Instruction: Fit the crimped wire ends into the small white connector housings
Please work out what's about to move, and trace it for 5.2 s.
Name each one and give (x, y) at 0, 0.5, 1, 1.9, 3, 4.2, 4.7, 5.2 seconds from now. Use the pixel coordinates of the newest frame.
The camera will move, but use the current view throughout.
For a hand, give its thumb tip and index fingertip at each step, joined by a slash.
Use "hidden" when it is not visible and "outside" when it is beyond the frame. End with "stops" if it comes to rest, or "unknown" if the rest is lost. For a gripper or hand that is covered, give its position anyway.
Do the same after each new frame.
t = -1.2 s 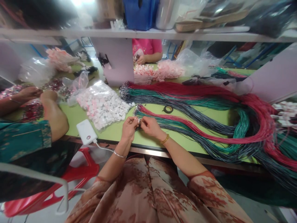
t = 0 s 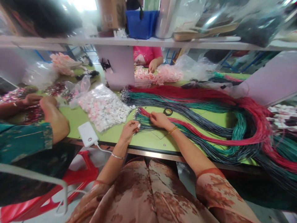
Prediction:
left hand: (140, 124)/(138, 123) (143, 124)/(142, 123) (138, 121)/(137, 121) (141, 121)/(141, 120) (140, 118)/(140, 120) (142, 118)/(144, 119) (142, 119)/(142, 117) (142, 119)/(140, 119)
right hand: (151, 118)/(152, 119) (144, 114)/(145, 116) (146, 120)/(145, 121) (149, 122)/(149, 122) (148, 127)/(148, 128) (145, 125)/(146, 128) (147, 109)/(147, 110) (144, 107)/(145, 108)

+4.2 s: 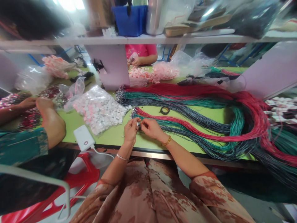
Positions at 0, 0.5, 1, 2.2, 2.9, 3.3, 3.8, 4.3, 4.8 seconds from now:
black tape roll: (165, 110) (165, 110) (165, 110) (165, 110) (163, 110) (163, 111) (155, 116) (145, 128) (145, 129)
small white connector housing: (138, 124) (137, 122) (138, 122) (140, 124) (137, 132) hidden hidden hidden hidden
left hand: (137, 119)/(139, 120) (138, 120)/(138, 118) (137, 120)/(136, 120) (140, 121)/(139, 121) (143, 130)/(138, 131) (142, 136)/(144, 136) (143, 129)/(141, 134) (144, 124)/(145, 126) (142, 124)/(143, 127)
right hand: (141, 126)/(142, 129) (143, 109)/(143, 110) (140, 107)/(140, 109) (141, 124)/(145, 128) (152, 112)/(152, 116) (166, 112)/(166, 111) (158, 116)/(158, 121) (148, 129)/(151, 132) (148, 130)/(148, 129)

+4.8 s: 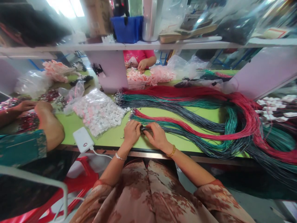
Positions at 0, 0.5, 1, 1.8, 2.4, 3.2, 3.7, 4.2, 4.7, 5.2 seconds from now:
black tape roll: (143, 129) (144, 127) (146, 126) (151, 145) (157, 127) (162, 111) (165, 112) stops
left hand: (140, 124)/(141, 127) (146, 130)/(145, 132) (142, 129)/(143, 132) (147, 134)/(143, 140) (144, 132)/(143, 137) (154, 158)/(154, 158) (162, 165)/(161, 163) (119, 125)/(120, 125) (117, 127)/(119, 124) (119, 123)/(118, 121)
right hand: (146, 130)/(147, 129) (141, 124)/(143, 123) (148, 126)/(152, 123) (148, 137)/(149, 140) (141, 162)/(144, 165) (157, 112)/(157, 109) (139, 133)/(140, 133) (139, 134)/(140, 134) (140, 132)/(139, 133) (129, 130)/(131, 129)

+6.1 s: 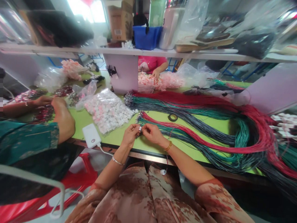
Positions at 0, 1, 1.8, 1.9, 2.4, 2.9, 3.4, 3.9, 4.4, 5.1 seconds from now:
left hand: (141, 127)/(139, 127) (141, 132)/(140, 132) (142, 126)/(141, 125) (142, 125)/(141, 125) (142, 125)/(141, 124) (144, 125)/(144, 124) (144, 125)/(143, 124) (144, 126)/(143, 125) (145, 125)/(144, 124) (144, 123)/(143, 122)
right hand: (143, 130)/(144, 133) (148, 129)/(148, 130) (146, 125)/(146, 127) (147, 125)/(148, 127) (148, 126)/(149, 129) (146, 127)/(147, 130) (149, 117)/(150, 120) (155, 113)/(154, 114) (147, 111)/(148, 113) (150, 125)/(150, 126)

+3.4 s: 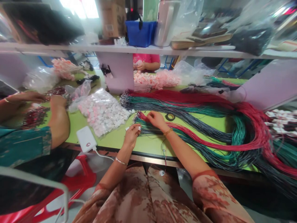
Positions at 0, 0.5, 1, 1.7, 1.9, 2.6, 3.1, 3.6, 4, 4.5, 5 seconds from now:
small white connector housing: (139, 128) (140, 130) (141, 129) (140, 127) (141, 127) (145, 130) (158, 175) stops
small white connector housing: (127, 129) (127, 129) (127, 129) (127, 129) (127, 129) (127, 129) (127, 129) (124, 124) (129, 127) (135, 127) (137, 130)
left hand: (141, 127)/(140, 126) (141, 127)/(140, 126) (141, 127)/(141, 126) (140, 125)/(140, 123) (141, 125)/(141, 124) (145, 128)/(145, 127) (167, 166)/(167, 161) (126, 126)/(126, 124) (130, 124)/(129, 125) (135, 127)/(135, 125) (139, 127)/(138, 128)
right hand: (146, 118)/(147, 121) (152, 113)/(151, 115) (144, 112)/(144, 114) (146, 127)/(147, 128) (147, 129)/(148, 130) (148, 131)/(149, 134) (143, 137)/(142, 137) (143, 131)/(143, 132) (137, 127)/(138, 128) (141, 130)/(143, 133) (141, 131)/(143, 135)

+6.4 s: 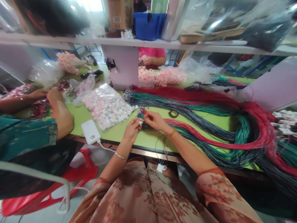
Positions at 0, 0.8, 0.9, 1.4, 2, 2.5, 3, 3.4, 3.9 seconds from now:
small white connector housing: (141, 122) (145, 124) (144, 123) (144, 124) (143, 123) (147, 124) (148, 125) (177, 167) (177, 167)
left hand: (140, 120)/(140, 120) (144, 121)/(143, 121) (144, 120)/(143, 121) (144, 122)/(142, 123) (143, 120)/(143, 121) (145, 121)/(144, 121) (149, 125)/(147, 125) (166, 150)/(169, 147) (129, 117)/(129, 116)
right hand: (145, 120)/(146, 121) (146, 125)/(148, 127) (146, 125)/(148, 128) (145, 111)/(145, 111) (148, 121)/(150, 123) (147, 123)/(149, 127) (149, 123)/(151, 126) (147, 128)/(146, 128) (146, 125)/(146, 125)

